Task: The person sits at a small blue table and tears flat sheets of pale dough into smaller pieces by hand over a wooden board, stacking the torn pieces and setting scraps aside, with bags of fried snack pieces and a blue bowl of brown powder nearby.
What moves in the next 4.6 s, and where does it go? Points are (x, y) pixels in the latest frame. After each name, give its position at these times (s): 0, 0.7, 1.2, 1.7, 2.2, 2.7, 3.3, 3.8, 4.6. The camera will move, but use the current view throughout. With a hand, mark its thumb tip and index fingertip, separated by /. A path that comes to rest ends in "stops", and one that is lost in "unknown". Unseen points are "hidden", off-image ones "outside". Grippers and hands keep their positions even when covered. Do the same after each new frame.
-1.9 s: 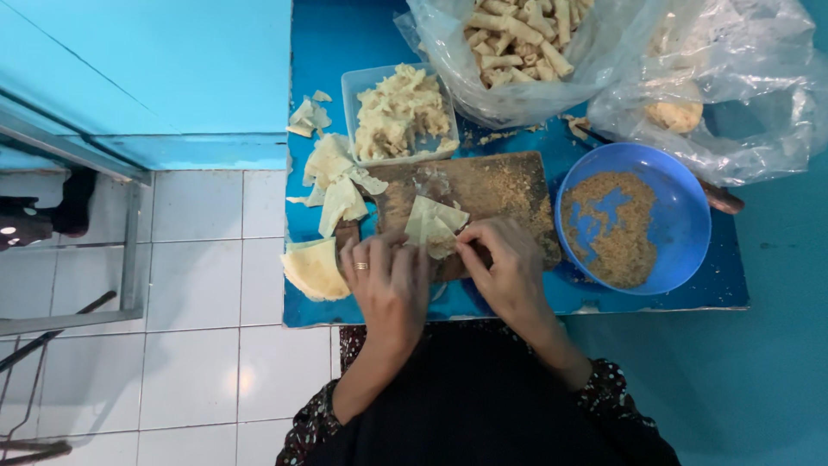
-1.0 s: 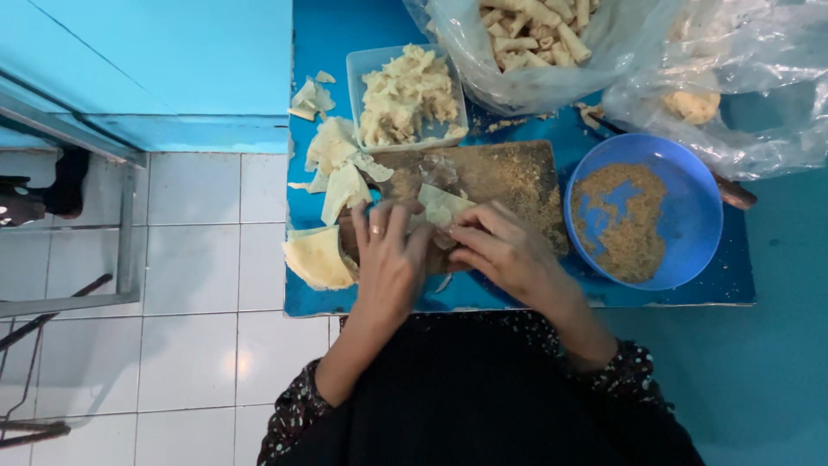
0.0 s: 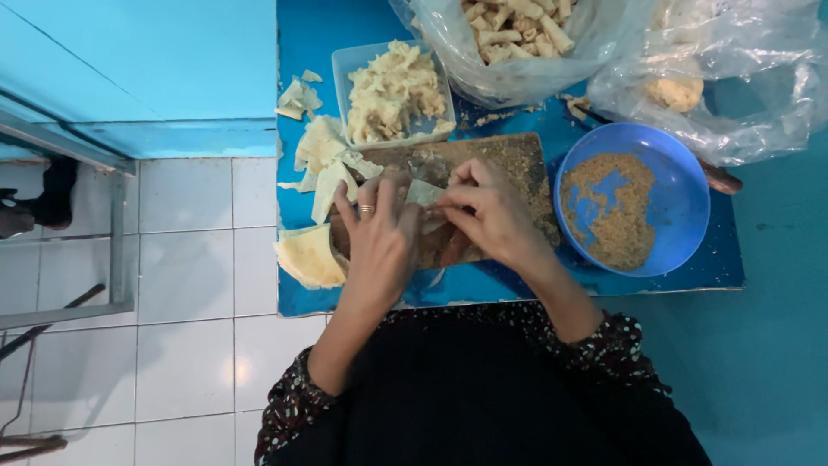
pale dough wrapper: (424, 195) (421, 199) (409, 198) (413, 201) (425, 265) (423, 259) stops
left hand: (415, 221)/(412, 213) (415, 216)/(411, 208) (394, 225)/(393, 201) (404, 240)/(394, 234) (400, 277)/(400, 259) (416, 271)/(410, 260) (413, 265)/(406, 252) stops
right hand: (444, 214)/(440, 204) (437, 218)/(435, 210) (421, 195)/(428, 186) (421, 204)/(430, 189) (435, 269)/(439, 256) (433, 164)/(428, 129) (440, 192)/(435, 189) (463, 258)/(430, 239) (428, 260)/(434, 247)

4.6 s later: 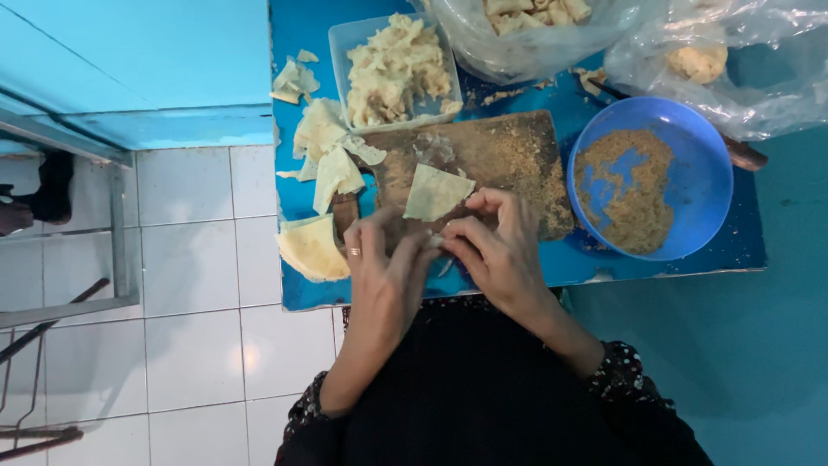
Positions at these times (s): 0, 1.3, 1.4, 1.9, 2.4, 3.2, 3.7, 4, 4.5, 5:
pale dough wrapper: (435, 193) (435, 193) (435, 193) (474, 194) (452, 223) (440, 227) (442, 223) stops
left hand: (429, 250)/(423, 234) (417, 213)/(412, 203) (421, 215)/(419, 203) (478, 183)/(476, 134) (440, 236)/(435, 207) (412, 249)/(414, 235) (432, 237)/(433, 223) (429, 245)/(420, 234) (432, 242)/(424, 231) (433, 242)/(426, 231)
right hand: (444, 243)/(450, 230) (699, 42)/outside (656, 151)/(662, 109) (620, 231)/(618, 201) (617, 227)/(621, 208) (474, 230)/(484, 208) (462, 229)/(472, 211) (470, 220)/(470, 199) (462, 224)/(468, 199) (462, 222)/(463, 197)

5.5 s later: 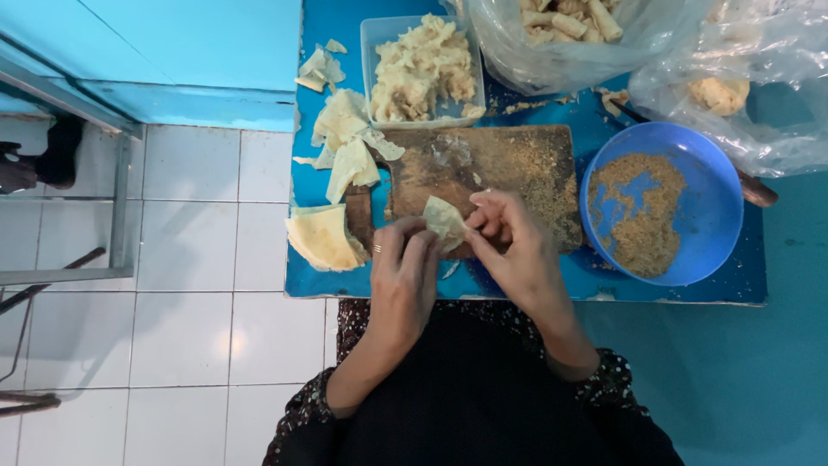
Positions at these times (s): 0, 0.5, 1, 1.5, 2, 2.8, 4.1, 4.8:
pale dough wrapper: (444, 223) (445, 224) (440, 220) (442, 227) (441, 226) (441, 220) (424, 229) hidden
small stack of dough sheets: hidden hidden hidden hidden hidden hidden (314, 251) (390, 255)
left hand: (437, 245)/(431, 235) (436, 246)/(432, 236) (432, 250)/(432, 233) (439, 258)/(432, 247) (435, 256)/(426, 244) (433, 246)/(430, 232) (316, 257)/(294, 230) (359, 254)/(352, 231)
right hand: (467, 233)/(477, 195) (476, 230)/(482, 205) (457, 256)/(457, 229) (457, 270)/(460, 242) (453, 250)/(459, 237) (454, 241)/(456, 227) (433, 233)/(440, 218) (392, 254)/(396, 191)

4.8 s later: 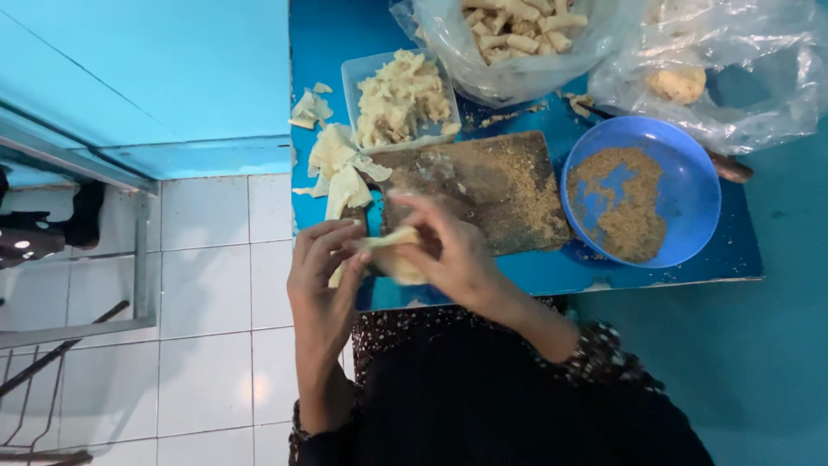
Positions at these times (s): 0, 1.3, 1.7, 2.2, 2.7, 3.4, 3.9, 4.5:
small stack of dough sheets: (395, 252) (443, 225) (444, 233) (408, 239) (397, 240) (417, 238) (428, 242) (385, 239)
thin pale dough sheet: hidden hidden hidden (482, 195) (427, 191) (415, 186) (424, 174) (424, 174)
left hand: (367, 255)/(358, 234) (447, 236)/(446, 232) (443, 243)/(445, 235) (405, 239)/(398, 231) (392, 244)/(387, 240) (407, 230)/(409, 206) (426, 243)/(423, 235) (385, 243)/(369, 220)
right hand: (397, 251)/(394, 194) (461, 253)/(470, 225) (470, 238)/(470, 227) (494, 199)/(490, 190) (450, 221)/(438, 198) (453, 198)/(422, 163) (450, 234)/(448, 227) (448, 215)/(441, 203)

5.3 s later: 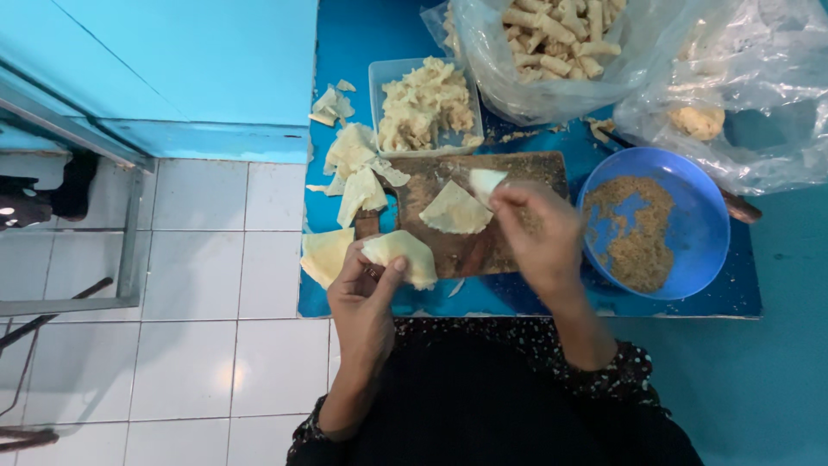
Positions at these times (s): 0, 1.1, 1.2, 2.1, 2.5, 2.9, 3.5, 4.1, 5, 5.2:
small stack of dough sheets: (402, 256) (444, 248) (436, 244) (399, 253) (359, 252) stops
thin pale dough sheet: (486, 185) (456, 214) stops
thin pale dough sheet: hidden hidden hidden (444, 232) (528, 209) (495, 191) (457, 206) (504, 210) (456, 230) (452, 232)
left hand: (402, 261)/(397, 244) (449, 262)/(443, 255) (451, 259)/(443, 249) (399, 252)/(389, 260) (358, 251)/(341, 222) (464, 258)/(449, 234) (464, 260)/(444, 236) (450, 289)/(438, 264) (343, 252)/(327, 242) (352, 247)/(333, 232)
right hand: (494, 203)/(497, 191) (472, 251)/(465, 239) (472, 257)/(465, 245) (471, 241)/(467, 229) (543, 206)/(549, 194) (493, 214)/(494, 200) (483, 191)/(484, 189) (391, 260)/(380, 238) (448, 266)/(441, 247) (436, 264)/(440, 246)

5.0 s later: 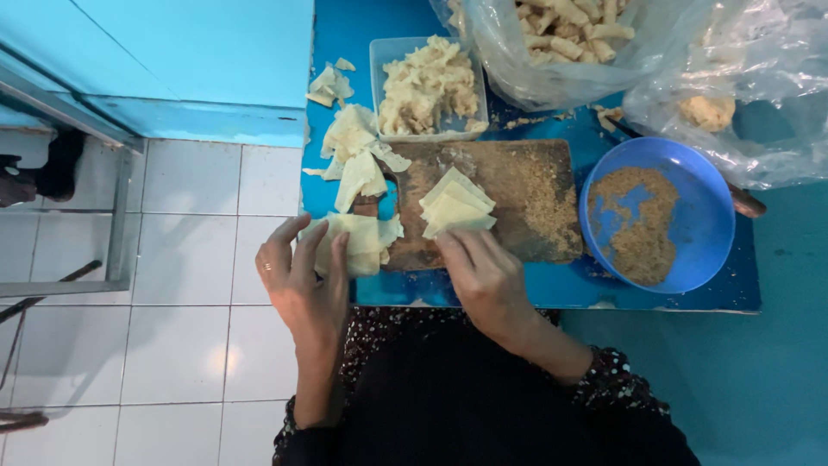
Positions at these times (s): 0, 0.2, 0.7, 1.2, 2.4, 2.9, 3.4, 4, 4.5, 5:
small stack of dough sheets: (352, 242) (355, 241) (386, 250) (387, 233) hidden hidden hidden hidden hidden hidden
thin pale dough sheet: hidden hidden hidden (410, 214) (464, 238) (458, 241) stops
left hand: (341, 237)/(325, 226) (350, 231)/(331, 216) (386, 254)/(375, 247) (376, 252)/(356, 214) (447, 237)/(447, 219) (445, 253)/(446, 230) (437, 261)/(439, 236) (437, 261)/(439, 232) (436, 264)/(441, 239) (421, 268)/(436, 255)
right hand: (450, 253)/(443, 233) (437, 251)/(441, 233) (424, 278)/(421, 203) (412, 217)/(407, 193) (474, 242)/(480, 222) (418, 145)/(404, 115) (421, 161)/(425, 131) (477, 191)/(425, 170) (481, 215)/(432, 199) (531, 270)/(507, 245)

